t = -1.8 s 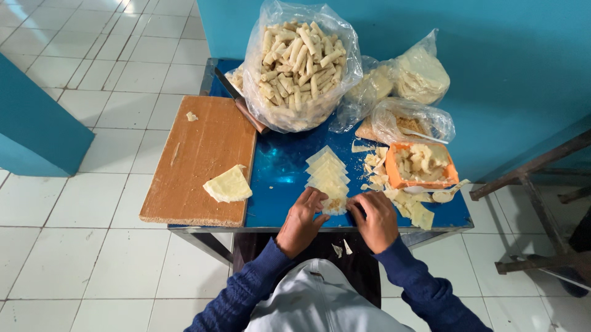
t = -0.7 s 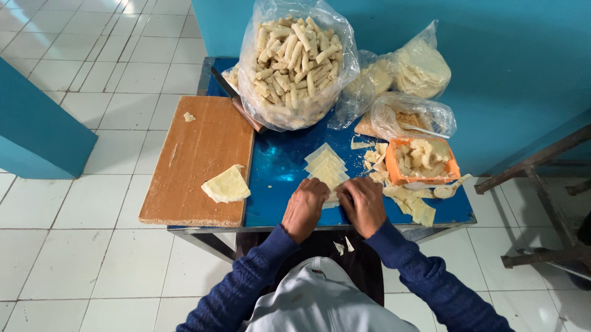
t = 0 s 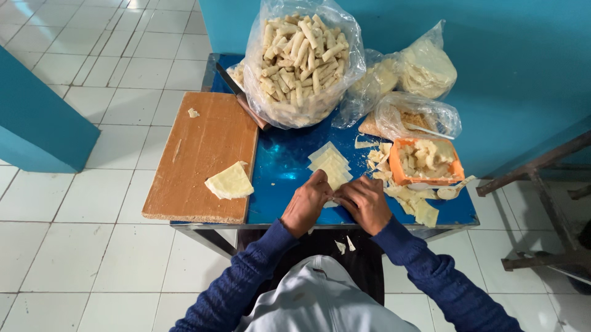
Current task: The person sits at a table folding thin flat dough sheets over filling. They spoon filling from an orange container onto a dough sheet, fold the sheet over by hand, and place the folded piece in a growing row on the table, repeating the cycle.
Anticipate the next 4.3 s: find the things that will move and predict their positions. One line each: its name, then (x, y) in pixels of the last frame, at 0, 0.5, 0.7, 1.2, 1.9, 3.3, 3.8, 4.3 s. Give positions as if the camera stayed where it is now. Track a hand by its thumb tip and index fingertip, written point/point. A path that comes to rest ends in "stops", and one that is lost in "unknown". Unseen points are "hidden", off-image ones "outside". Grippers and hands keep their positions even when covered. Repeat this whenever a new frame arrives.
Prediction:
left hand: (330, 197)/(329, 195) (329, 193)/(328, 190) (332, 197)/(330, 189) (326, 200)/(325, 188) (340, 221)/(337, 196) (326, 205)/(322, 192) (319, 196)/(312, 191) (314, 197)/(309, 194)
right hand: (337, 200)/(339, 195) (336, 195)/(340, 191) (336, 193)/(339, 188) (346, 197)/(338, 188) (336, 179)/(329, 155) (425, 122)/(427, 122) (432, 125)/(433, 126) (432, 118)/(433, 119)

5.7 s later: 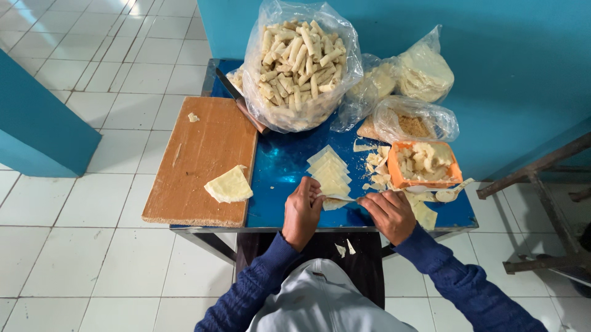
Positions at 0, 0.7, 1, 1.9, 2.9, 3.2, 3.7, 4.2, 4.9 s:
thin pale dough sheet: (332, 199) (332, 199) (334, 198) (336, 198) (330, 192) (331, 193) (330, 192) (331, 189) (332, 178)
small white plastic spoon: (344, 197) (402, 150) (434, 124) stops
left hand: (324, 196)/(317, 186) (322, 207)/(319, 192) (327, 213)/(325, 192) (328, 214)/(327, 194) (324, 195)/(325, 192) (326, 198)/(326, 196) (326, 196)/(326, 192) (326, 188)/(323, 187) (341, 218)/(334, 191)
right hand: (371, 205)/(361, 200) (409, 141)/(408, 140) (351, 200)/(354, 196) (348, 200)/(349, 182) (340, 191)/(339, 186) (339, 200)/(336, 193) (335, 195)/(337, 191) (338, 196)/(335, 188) (348, 175)/(326, 152)

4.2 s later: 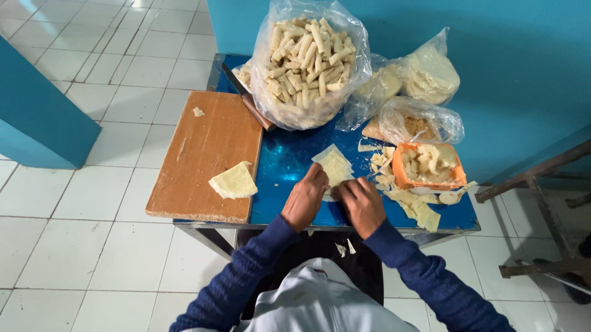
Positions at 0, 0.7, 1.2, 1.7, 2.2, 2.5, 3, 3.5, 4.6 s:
thin pale dough sheet: (332, 188) (334, 177) (368, 117) hidden hidden hidden hidden hidden hidden
small white plastic spoon: (439, 127) (439, 127) (439, 127) hidden hidden hidden (438, 133) (442, 131) (352, 179)
left hand: (327, 187)/(325, 186) (341, 217)/(335, 190) (349, 220)/(345, 191) (347, 224)/(346, 195) (341, 218)/(333, 193) (341, 214)/(335, 192) (320, 193)/(309, 182) (316, 193)/(308, 186) (319, 192)/(315, 186)
right hand: (340, 196)/(337, 187) (350, 175)/(329, 151) (366, 118)/(372, 94) (431, 94)/(422, 93) (395, 135)/(406, 133) (406, 137)/(409, 130) (437, 134)/(439, 130) (448, 124)/(449, 127) (366, 175)/(367, 176)

